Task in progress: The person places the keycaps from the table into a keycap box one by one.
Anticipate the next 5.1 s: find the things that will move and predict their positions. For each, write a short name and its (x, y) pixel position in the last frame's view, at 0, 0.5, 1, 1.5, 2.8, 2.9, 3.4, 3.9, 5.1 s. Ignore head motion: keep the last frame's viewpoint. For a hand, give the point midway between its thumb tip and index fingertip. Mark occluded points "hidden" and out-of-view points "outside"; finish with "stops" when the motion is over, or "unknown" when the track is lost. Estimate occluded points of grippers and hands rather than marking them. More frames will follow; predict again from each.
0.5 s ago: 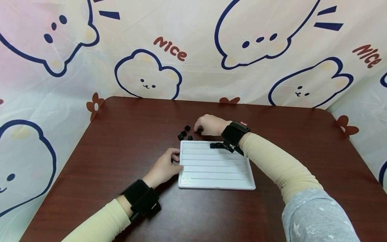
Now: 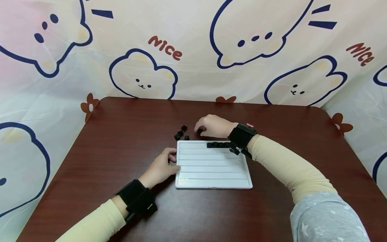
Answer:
black keycap: (200, 130) (204, 137) (203, 142) stops
right hand: (204, 135) (209, 140) (208, 147) (208, 147) (208, 147) (208, 147) (208, 147) (200, 139) (189, 139)

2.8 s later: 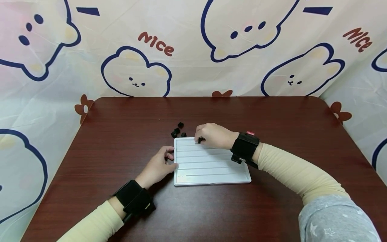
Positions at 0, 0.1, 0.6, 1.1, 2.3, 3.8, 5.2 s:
black keycap: (184, 134) (184, 134) (184, 134) (184, 134) (183, 133) (187, 133) (191, 139)
right hand: (205, 144) (205, 143) (204, 143) (197, 136) (185, 137) (192, 133) (197, 142)

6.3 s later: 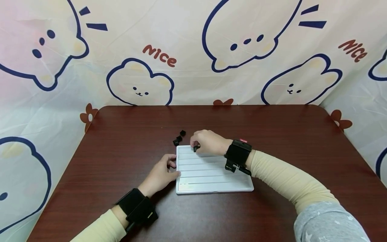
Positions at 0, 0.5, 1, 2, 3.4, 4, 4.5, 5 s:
right hand: (201, 151) (200, 150) (200, 149) (202, 150) (193, 141) (181, 142) stops

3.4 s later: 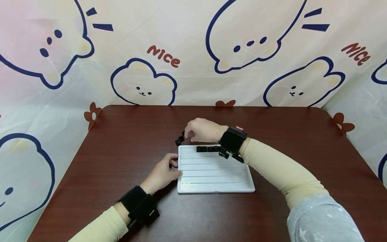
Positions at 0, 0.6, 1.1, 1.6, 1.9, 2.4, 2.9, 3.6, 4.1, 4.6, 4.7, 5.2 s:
black keycap: (178, 143) (177, 143) (176, 143) (177, 142) (176, 142) (180, 141) (189, 143) (194, 147) stops
right hand: (195, 141) (183, 142) (182, 142) (182, 142) (182, 143) (185, 144) (194, 147) (198, 151) stops

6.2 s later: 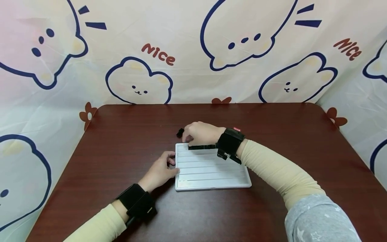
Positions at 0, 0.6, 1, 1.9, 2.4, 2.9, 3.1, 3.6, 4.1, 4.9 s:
black keycap: (181, 131) (181, 130) (180, 130) (181, 129) (188, 128) (188, 129) (189, 131) (189, 131) (189, 134) (185, 139)
right hand: (193, 145) (187, 131) (187, 131) (188, 131) (193, 129) (193, 131) (193, 133) (194, 133) (194, 137) (190, 142)

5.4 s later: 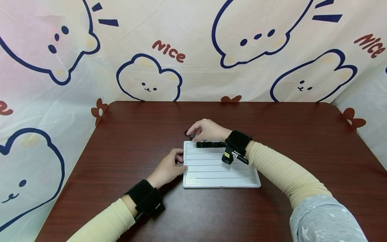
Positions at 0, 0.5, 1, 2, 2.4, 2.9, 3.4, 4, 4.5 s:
right hand: (197, 139) (197, 139) (196, 138) (198, 146) stops

